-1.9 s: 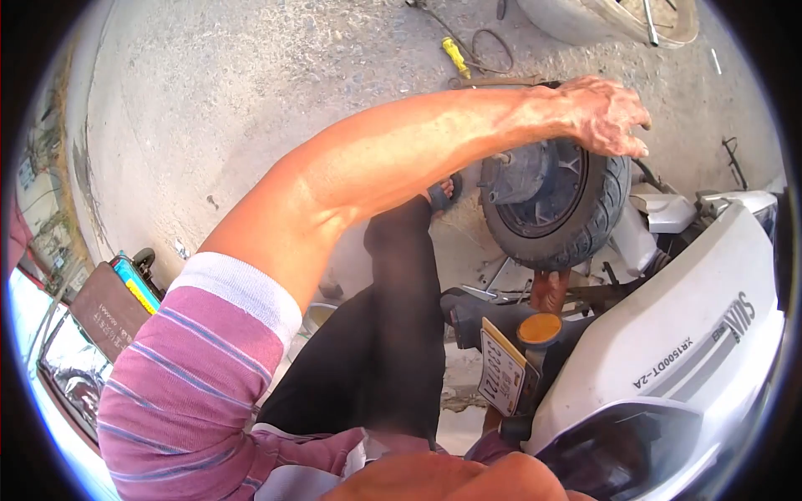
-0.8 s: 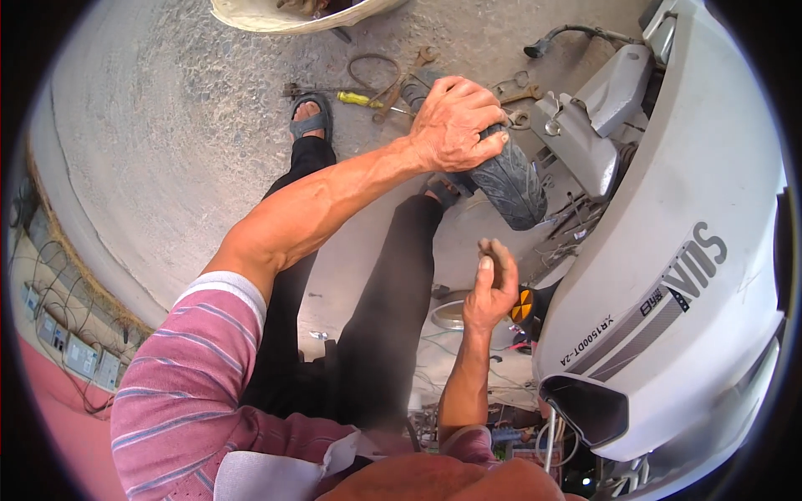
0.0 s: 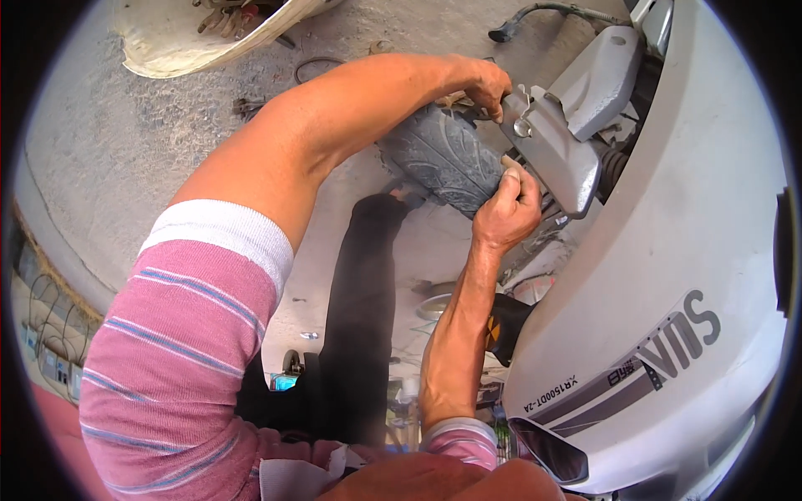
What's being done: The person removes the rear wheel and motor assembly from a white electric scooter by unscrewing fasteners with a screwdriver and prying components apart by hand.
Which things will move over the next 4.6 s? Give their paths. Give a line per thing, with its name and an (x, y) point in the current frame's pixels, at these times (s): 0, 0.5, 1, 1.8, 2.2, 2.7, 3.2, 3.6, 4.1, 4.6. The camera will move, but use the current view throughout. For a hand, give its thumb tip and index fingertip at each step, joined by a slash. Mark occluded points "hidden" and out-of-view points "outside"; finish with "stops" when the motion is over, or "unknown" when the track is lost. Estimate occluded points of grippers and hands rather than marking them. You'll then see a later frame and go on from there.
scooter wheel with hub motor: (445, 153) (448, 150) (414, 155) (424, 149) (422, 152) (439, 147) (422, 126) (415, 117) (408, 103) (411, 109)
white plastic bucket of tools: (219, 28) (219, 28) (219, 28) outside outside hidden hidden hidden hidden hidden
gray motor cable: hidden hidden hidden hidden hidden hidden (540, 97) (542, 77) (537, 53) (528, 50)
left hand: (497, 120)/(499, 104) (493, 113)/(478, 105) (485, 120)/(487, 104) outside unknown
right hand: (512, 172)/(506, 162) (513, 168)/(510, 157) (467, 180)/(474, 170) (482, 171)/(487, 170) (476, 164)/(480, 162) (500, 177)/(502, 171) (513, 171)/(513, 167) (504, 169)/(508, 159) (473, 155)/(481, 153) (473, 152)/(478, 148)

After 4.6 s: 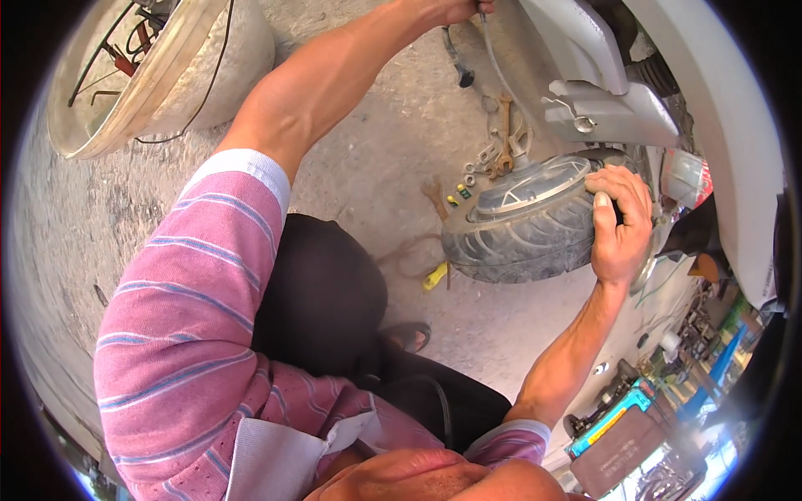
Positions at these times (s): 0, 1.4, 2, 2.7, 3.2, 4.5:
scooter wheel with hub motor: (533, 217) (536, 224) (553, 235) (568, 239) (552, 238) (556, 251)
yellow-handled screwdriver: (436, 276) (436, 276) (436, 276) (436, 276) (436, 276) (552, 364)
gray motor cable: (496, 65) (499, 60) (543, 86) (556, 127) hidden hidden
left hand: outside outside (514, 3)/(517, 7) (512, 24)/(509, 28) (607, 243)/(623, 170) (613, 274)/(636, 205)
right hand: (600, 196)/(595, 187) (603, 196)/(597, 187) (638, 240)/(632, 231) (649, 232)/(638, 219) (649, 210)/(639, 192) (536, 368)/(543, 357)

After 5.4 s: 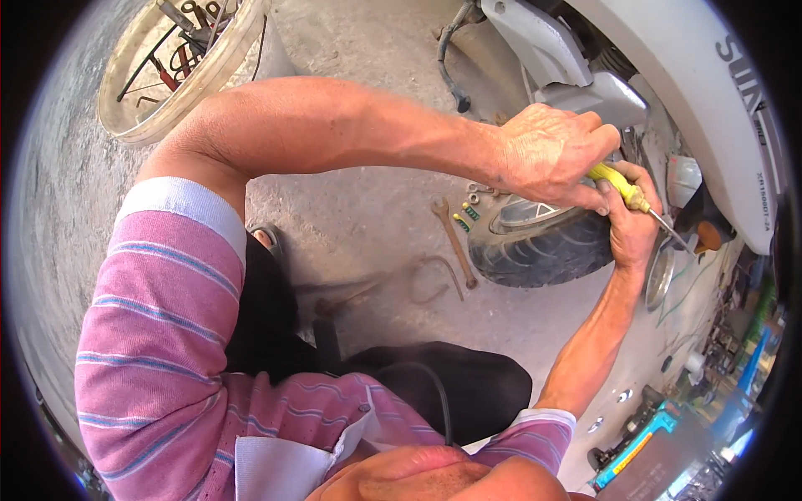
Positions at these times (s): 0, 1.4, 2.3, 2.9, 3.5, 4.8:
scooter wheel with hub motor: (545, 232) (547, 221) (543, 220) (553, 223) (562, 231) (576, 214)
yellow-handled screwdriver: (627, 190) (429, 18) (435, 21) (453, 22) (447, 15) (403, 133)
left hand: (595, 201)/(592, 153) (428, 27)/(414, 26) (445, 31)/(432, 34) (451, 36)/(427, 45) (432, 40)/(414, 27) (487, 28)/(486, 26)
right hand: (603, 183)/(610, 167) (608, 187)/(611, 179) (608, 189)/(612, 177) (608, 193)/(611, 175) (580, 194)/(590, 179) (540, 152)/(548, 157)

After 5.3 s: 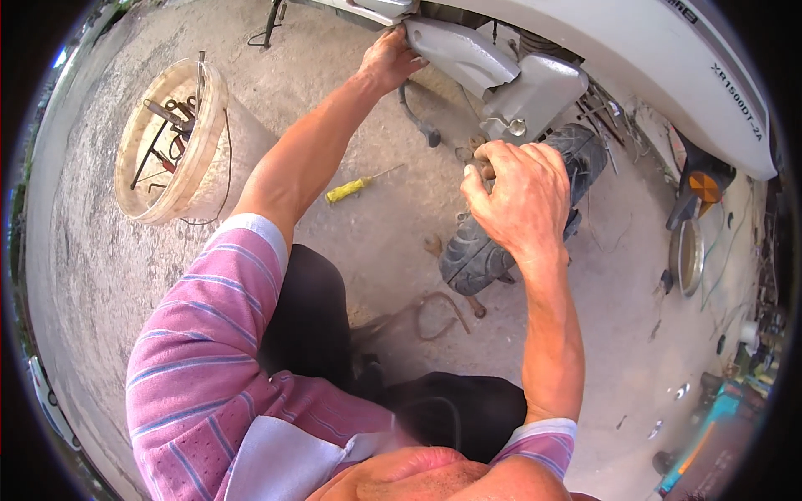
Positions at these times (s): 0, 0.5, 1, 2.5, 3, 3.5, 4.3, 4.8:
scooter wheel with hub motor: (526, 210) (549, 203) (535, 199) (534, 201) (533, 195) (529, 193) (547, 213) (529, 207)
gray plastic swingarm cover: (461, 55) (468, 56) (464, 50) (468, 47) (469, 51) (479, 60) (472, 65) (472, 65)
left hand: (397, 28)/(411, 28) (456, 63)/(451, 39) (456, 62)/(469, 41) (443, 46)/(453, 34) (439, 47)/(455, 37) (446, 52)/(462, 40) (396, 46)/(400, 46) (392, 26)/(410, 29)
right hand: (479, 171)/(491, 168) (482, 183)/(492, 186) (481, 200)/(479, 194) (499, 222)/(493, 210) (501, 223)/(499, 201) (480, 207)/(479, 197) (501, 201)/(514, 204) (507, 205)/(512, 198)

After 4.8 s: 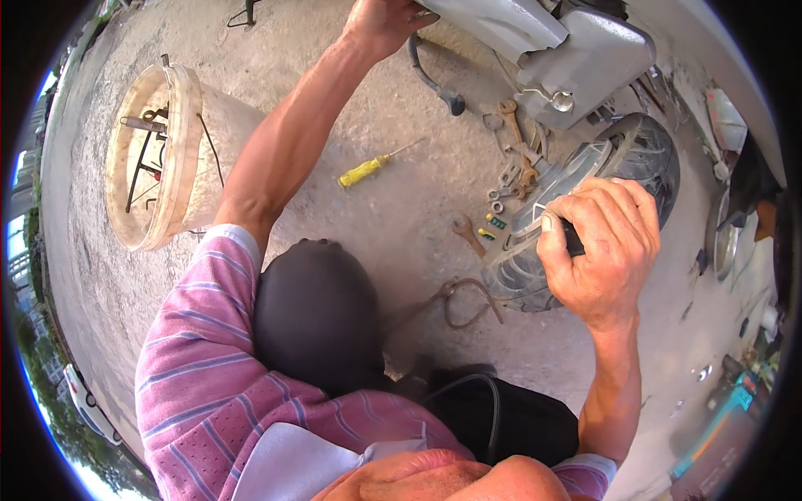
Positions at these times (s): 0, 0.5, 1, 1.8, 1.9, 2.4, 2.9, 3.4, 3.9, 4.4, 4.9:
scooter wheel with hub motor: (579, 207) (580, 206) (573, 205) (523, 209) stops
yellow-handled screwdriver: (368, 168) (368, 168) (368, 168) (368, 168) (368, 168) (368, 168) (368, 168) (368, 168) (368, 168) (352, 132) (341, 48)
gray plastic swingarm cover: (508, 21) (508, 21) (508, 21) (473, 4) outside outside (469, 4) outside (469, 7) (463, 4) (461, 4)
left hand: outside outside outside outside outside outside outside outside (428, 15)/(441, 25) (370, 151)/(367, 140) (380, 56)/(377, 59)
right hand: (558, 218)/(565, 213) (561, 221)/(569, 214) (569, 222)/(573, 215) (505, 44)/outside (478, 15)/outside outside (492, 5)/(547, 1) outside outside outside outside

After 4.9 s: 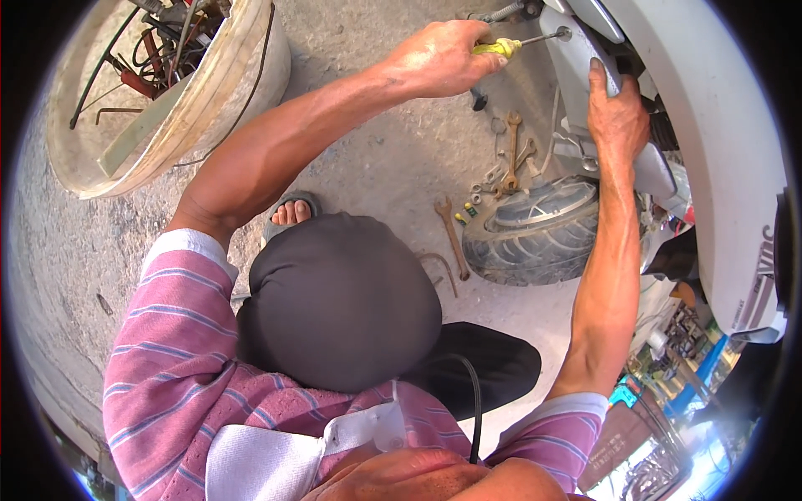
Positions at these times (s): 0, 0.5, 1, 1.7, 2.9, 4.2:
yellow-handled screwdriver: (503, 48) (506, 51) (500, 58) (495, 74) (510, 65) (514, 77)
gray plastic swingarm cover: (576, 63) (576, 61) (576, 61) (576, 59) (612, 78) (612, 78)
left hand: (500, 61)/(479, 51) (502, 68)/(485, 49) (501, 76)/(485, 56) (494, 64)/(504, 75) (499, 96)/(478, 74) (535, 87)/(511, 105)
right hand: (591, 64)/(619, 76) (590, 64)/(618, 74) (590, 64)/(618, 73) (590, 62)/(619, 70) (540, 37)/(529, 32) (557, 42)/(530, 38)

